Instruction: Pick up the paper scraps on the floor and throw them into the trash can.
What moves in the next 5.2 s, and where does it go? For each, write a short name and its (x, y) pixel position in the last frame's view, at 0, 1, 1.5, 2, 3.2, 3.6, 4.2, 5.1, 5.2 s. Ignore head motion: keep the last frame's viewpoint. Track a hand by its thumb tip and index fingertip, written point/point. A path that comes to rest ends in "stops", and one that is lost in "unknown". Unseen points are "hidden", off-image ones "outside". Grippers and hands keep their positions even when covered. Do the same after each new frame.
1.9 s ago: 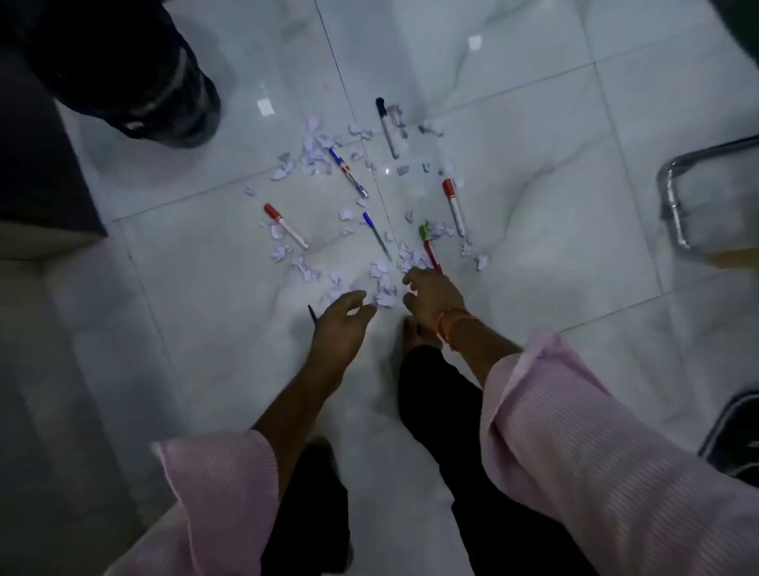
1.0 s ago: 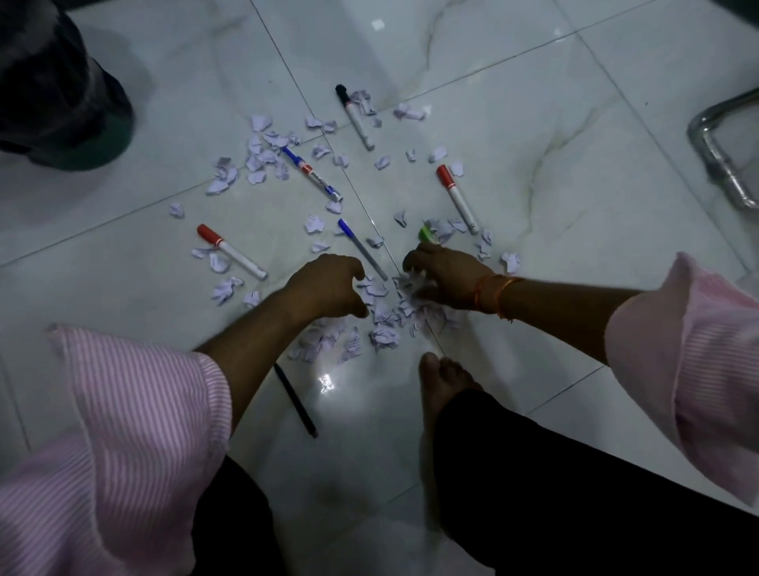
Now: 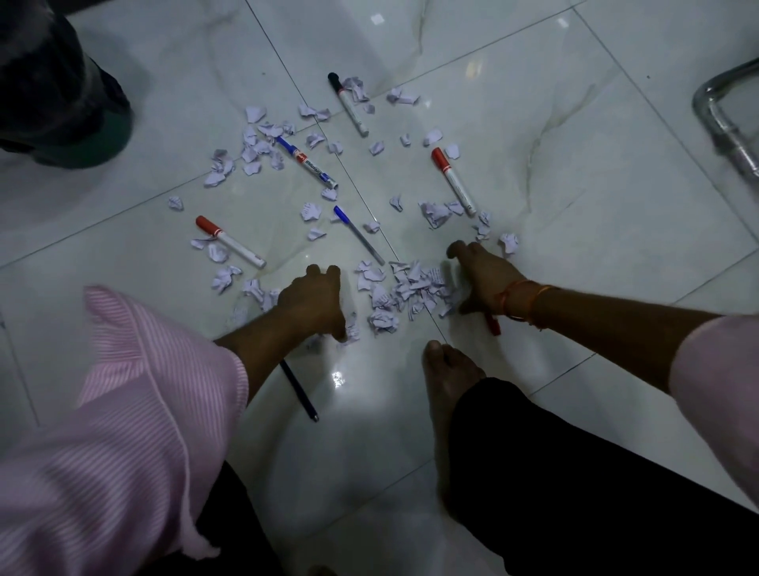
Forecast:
bunch of white paper scraps: (396, 296) (362, 310) (363, 310) (363, 310) (226, 175) outside outside hidden hidden
left hand: (347, 345)/(333, 279) (355, 343)/(347, 279) (359, 324)/(344, 298) (357, 370)/(343, 294) (227, 203)/(222, 184) outside outside (214, 285)/(198, 260) (221, 284)/(201, 256)
right hand: (445, 337)/(441, 284) (382, 336)/(365, 276) (366, 326)/(361, 283) (377, 352)/(367, 266) (235, 221)/(212, 161) (11, 106)/outside outside (253, 266)/(249, 252) (245, 268)/(247, 251)

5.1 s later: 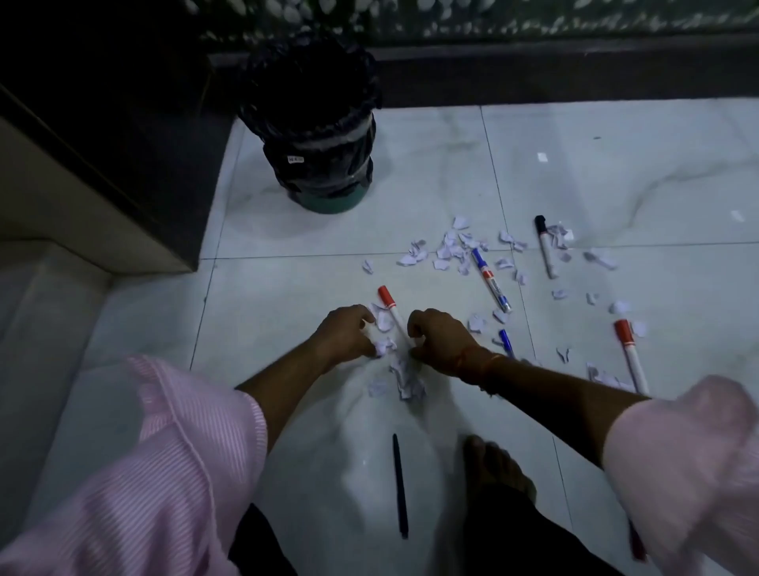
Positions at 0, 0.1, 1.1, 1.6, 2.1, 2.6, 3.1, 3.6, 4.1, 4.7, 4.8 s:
white marker with red cap: (396, 316) (396, 316) (459, 396) (459, 396) (459, 396) (459, 396) (459, 396) (459, 396) (457, 401) (490, 421) (490, 421)
blue ballpoint pen: (506, 343) (506, 343) (506, 340) (528, 396) (537, 399) (499, 402) stops
bunch of white paper scraps: (387, 349) (387, 350) (407, 381) (405, 350) (415, 356) (414, 365) (411, 367) (407, 362) (411, 363) (411, 343) (410, 343)
left hand: (382, 357)/(374, 325) (385, 357)/(376, 323) (411, 398)/(411, 342) (419, 363)/(406, 323) (433, 362)/(420, 321) (417, 390)/(417, 335) (408, 391)/(409, 343) (387, 398)/(366, 341) (426, 413)/(399, 345) (414, 356)/(392, 308) (415, 360)/(388, 301)
right hand: (413, 351)/(415, 337) (406, 349)/(414, 335) (517, 384)/(503, 368) (503, 355)/(501, 339) (530, 395)/(529, 370) (495, 371)/(497, 346) (461, 373)/(463, 351) (474, 385)/(479, 367) (438, 384)/(447, 372) (485, 362)/(485, 323) (482, 364)/(487, 318)

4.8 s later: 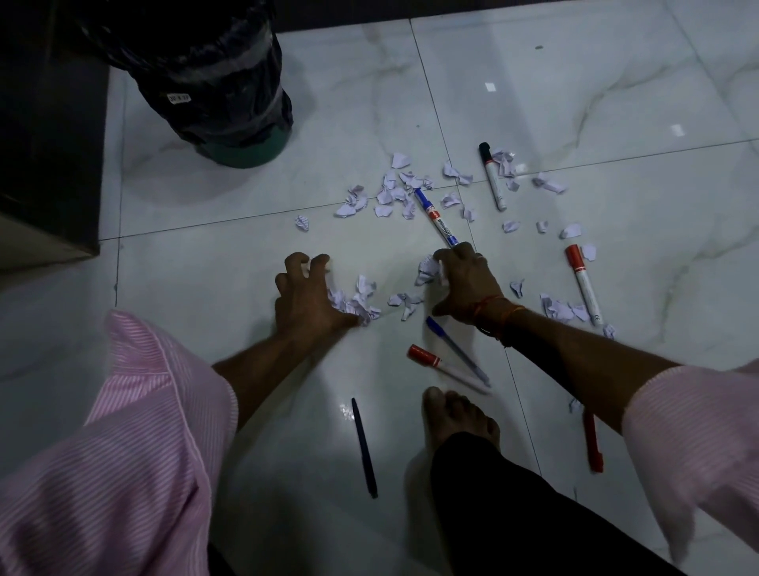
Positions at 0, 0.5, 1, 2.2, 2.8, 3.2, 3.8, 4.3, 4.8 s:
bunch of white paper scraps: (358, 302) (372, 300) (364, 299) (366, 293) (364, 282) (361, 284) (358, 271) (352, 246) (295, 154)
left hand: (364, 319)/(328, 260) (353, 305)/(320, 261) (332, 250)/(305, 218) (332, 290)/(343, 267) (365, 303)/(341, 248) (360, 323)/(331, 253) (376, 289)/(345, 249) (358, 258)/(353, 242) (314, 175)/(293, 147)
right hand: (436, 312)/(437, 264) (447, 286)/(440, 253) (412, 253)/(396, 217) (407, 273)/(381, 260) (377, 304)/(372, 247) (382, 310)/(368, 242) (365, 303)/(361, 237) (349, 257)/(354, 242) (318, 189)/(304, 153)

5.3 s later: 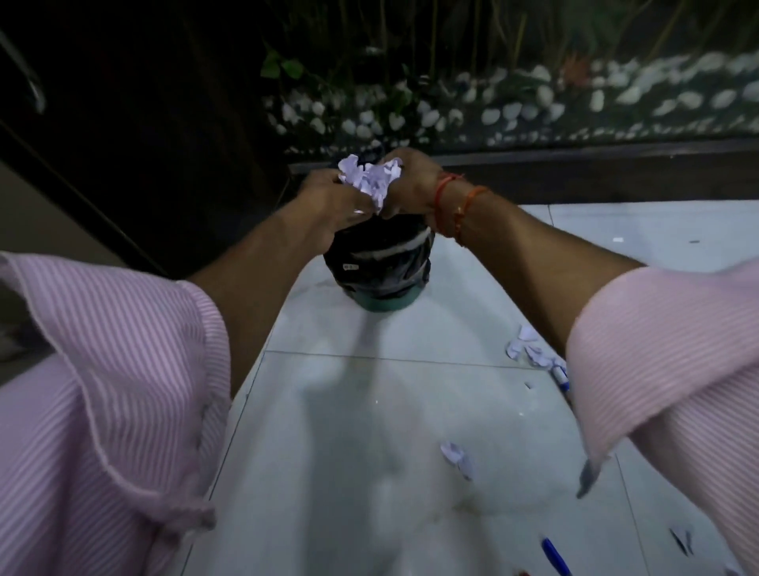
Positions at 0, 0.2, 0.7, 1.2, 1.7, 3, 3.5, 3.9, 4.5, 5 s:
white marker with red cap: outside outside outside outside outside outside outside outside (532, 566) outside
blue ballpoint pen: (555, 557) (555, 557) (555, 557) (555, 557) (555, 557) (555, 557) (555, 557) (555, 557) outside outside
blue and white labelled marker: (560, 378) (560, 378) (560, 378) (571, 392) (571, 487) outside outside outside outside outside
bunch of white paper scraps: (370, 179) (372, 223) hidden hidden hidden hidden hidden hidden hidden hidden
left hand: (369, 210)/(363, 193) (358, 208)/(349, 183) (418, 391)/(420, 366) (478, 479)/(467, 438) (477, 464)/(491, 456) (656, 533)/(664, 517) outside/(695, 575) outside/(646, 559) (573, 551)/(563, 526) (543, 537)/(529, 534)
right hand: (387, 214)/(379, 200) (397, 190)/(387, 162) (458, 381)/(445, 366) (594, 444)/(578, 419) (600, 528)/(593, 503) outside outside outside outside outside/(577, 564)

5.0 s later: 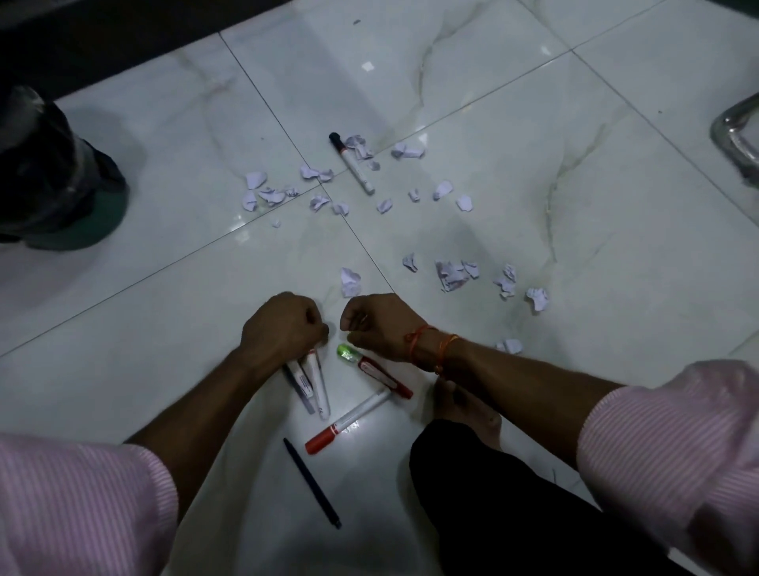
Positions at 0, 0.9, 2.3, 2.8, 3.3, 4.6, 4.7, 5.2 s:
white marker with black cap: (352, 163) (352, 163) (352, 163) (352, 163) (352, 163) (352, 163) (352, 163) (331, 178)
bunch of white paper scraps: (455, 274) (455, 274) (439, 274) (403, 265) (398, 248) (368, 223) (370, 221) (363, 220)
left hand: (324, 328)/(316, 334) (411, 314)/(417, 302) (442, 294)/(427, 263) (402, 297)/(387, 260) (402, 277)/(389, 248) (332, 196)/(319, 180) (354, 215)/(348, 201) (262, 194)/(267, 192)
right hand: (358, 335)/(348, 328) (492, 343)/(490, 328) (433, 292)/(443, 247) (400, 287)/(409, 247) (395, 270)/(395, 242) (402, 217)/(386, 203) (388, 217)/(373, 213) (361, 188)/(361, 186)

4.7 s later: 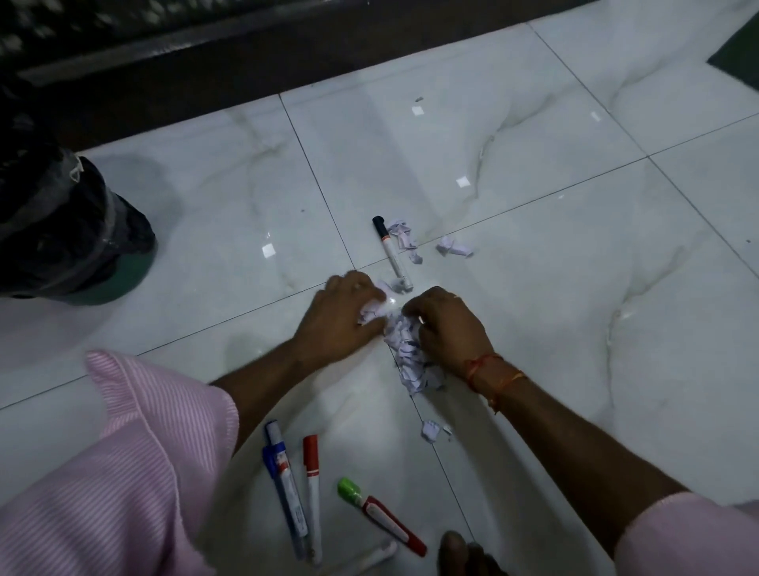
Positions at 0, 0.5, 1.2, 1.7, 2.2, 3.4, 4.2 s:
white marker with black cap: (393, 253) (368, 268) (297, 402) stops
bunch of white paper scraps: (404, 342) (397, 344) (397, 344) (405, 347) (393, 323) (395, 329) (320, 296)
left hand: (387, 320)/(383, 297) (291, 283)/(296, 280) (338, 341)/(337, 295) (339, 350)/(344, 318) (385, 356)/(364, 287) (385, 373)/(376, 294) (329, 325)/(315, 291)
right hand: (425, 327)/(408, 316) (399, 286)/(399, 284) (379, 410)/(367, 395) (411, 409)/(427, 399) (443, 271)/(453, 245) (412, 379)/(416, 295) (326, 333)/(328, 281)

